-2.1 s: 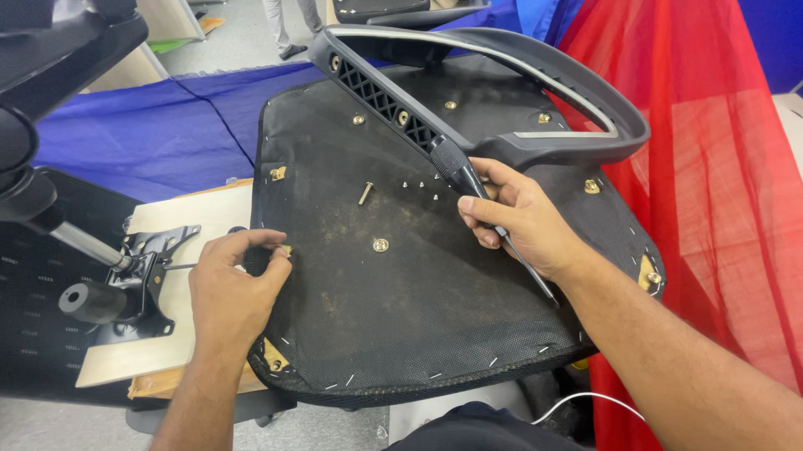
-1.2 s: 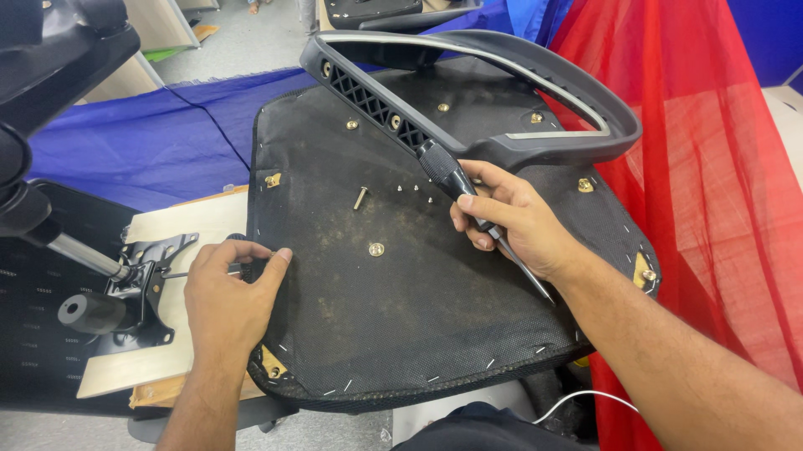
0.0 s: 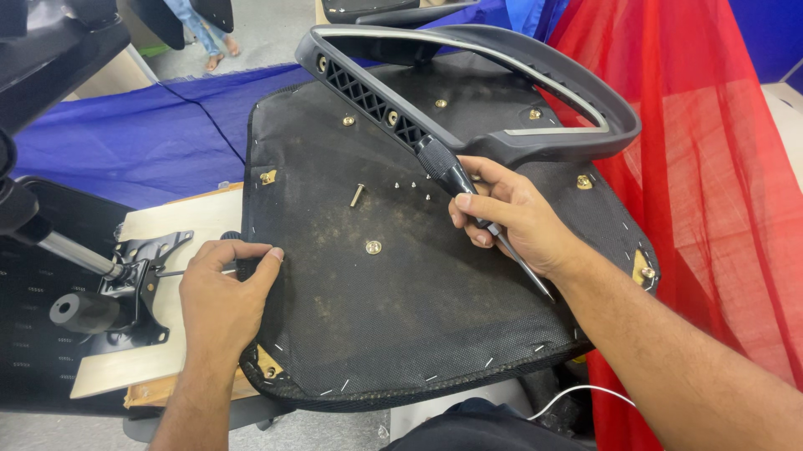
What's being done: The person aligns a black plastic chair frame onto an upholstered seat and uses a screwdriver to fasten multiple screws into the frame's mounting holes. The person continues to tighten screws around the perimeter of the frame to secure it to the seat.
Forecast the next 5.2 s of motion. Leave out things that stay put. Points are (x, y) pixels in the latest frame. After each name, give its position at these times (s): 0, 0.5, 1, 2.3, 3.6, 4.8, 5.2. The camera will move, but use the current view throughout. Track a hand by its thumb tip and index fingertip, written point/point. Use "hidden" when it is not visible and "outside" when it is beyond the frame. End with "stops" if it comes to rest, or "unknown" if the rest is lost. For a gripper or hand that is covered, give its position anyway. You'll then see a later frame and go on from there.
black-handled screwdriver: (473, 208) (473, 207) (469, 206) (453, 219) stops
right hand: (461, 197)/(442, 163) (460, 200)/(441, 164) (465, 196)/(440, 159) (452, 237)/(444, 200) stops

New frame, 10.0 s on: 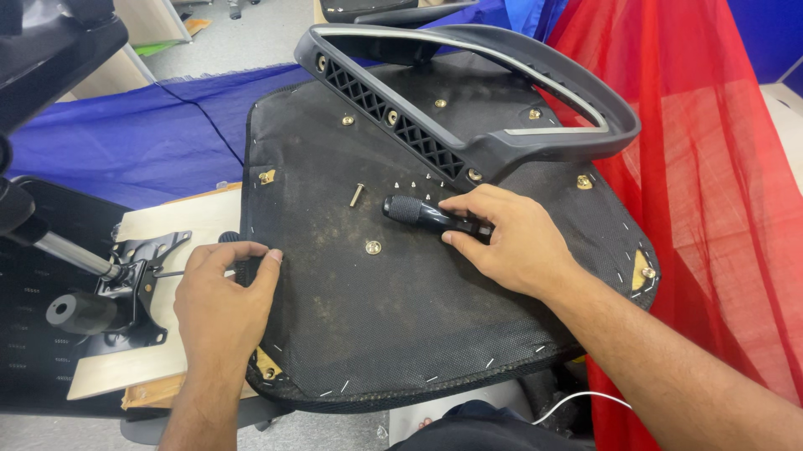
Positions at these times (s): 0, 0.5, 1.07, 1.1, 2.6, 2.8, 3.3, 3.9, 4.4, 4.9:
black-handled screwdriver: (448, 220) (451, 220) (450, 221) (451, 220) outside outside outside (457, 187) (472, 195) (478, 199)
right hand: (448, 241)/(444, 206) (448, 240)/(446, 206) (449, 240)/(447, 206) (449, 240)/(447, 206) outside outside (601, 17)/outside (465, 208)/(465, 184) (481, 218)/(483, 191) (493, 225)/(488, 200)

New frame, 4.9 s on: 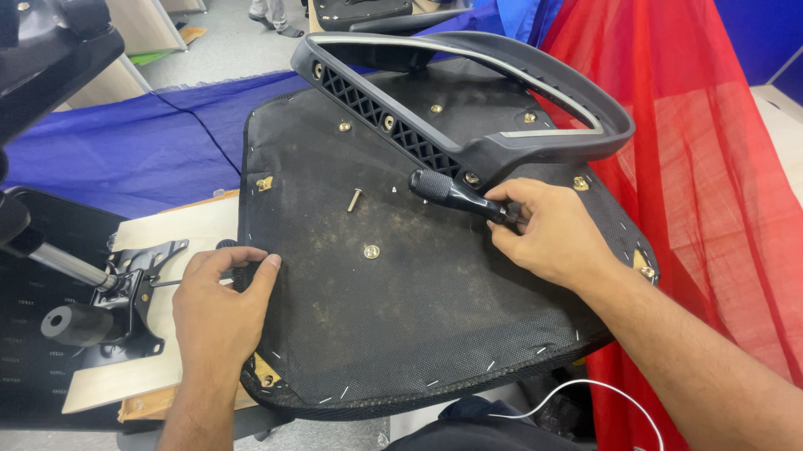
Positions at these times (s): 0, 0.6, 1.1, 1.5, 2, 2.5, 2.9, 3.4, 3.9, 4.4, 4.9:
black-handled screwdriver: (477, 203) (479, 203) (479, 205) (490, 210) (500, 212) (500, 207) (495, 206) (492, 208) stops
left hand: (275, 263)/(264, 259) (275, 265)/(267, 259) (280, 262)/(263, 270) (268, 259)/(258, 251) (346, 223)/(315, 192) (383, 198)/(369, 166) (415, 201)/(415, 184) (384, 195)/(388, 186) (376, 201)/(361, 203) (361, 189)/(348, 193) (357, 184)/(351, 183)
right hand: (492, 228)/(487, 204) (492, 227)/(487, 205) (497, 228)/(488, 204) (505, 232)/(497, 206) (520, 237)/(507, 209) (507, 233)/(503, 205) (502, 229)/(502, 206) (502, 232)/(502, 209) stops

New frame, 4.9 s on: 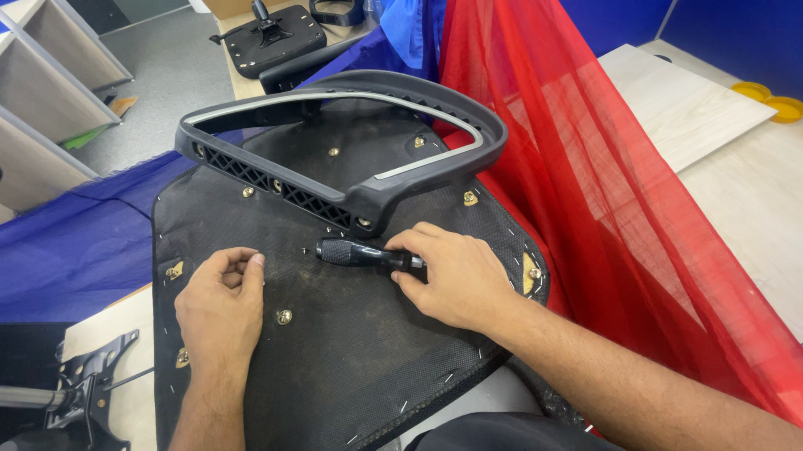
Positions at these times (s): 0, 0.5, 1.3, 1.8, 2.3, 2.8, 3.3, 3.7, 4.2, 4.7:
black-handled screwdriver: (381, 258) (381, 260) (368, 275) stops
long silver bolt: hidden (246, 298) (204, 395) outside outside outside outside outside outside outside
left hand: (256, 259)/(254, 258) (244, 275)/(245, 278) (187, 436)/(173, 422) outside outside outside outside outside outside outside
right hand: (398, 279)/(392, 252) (396, 279)/(395, 259) (381, 293)/(379, 271) stops

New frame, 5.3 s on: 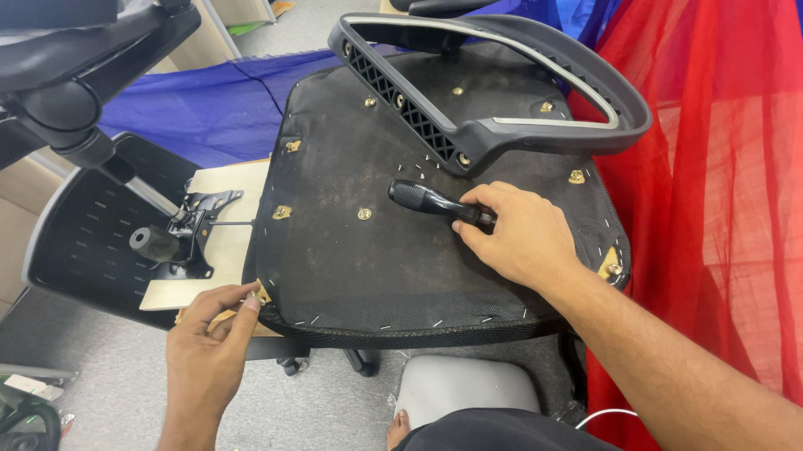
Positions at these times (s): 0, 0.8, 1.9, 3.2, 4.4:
left hand: (255, 298)/(256, 289) (258, 292)/(246, 274) (255, 295)/(239, 287) (243, 301)/(254, 279) (254, 295)/(263, 281)

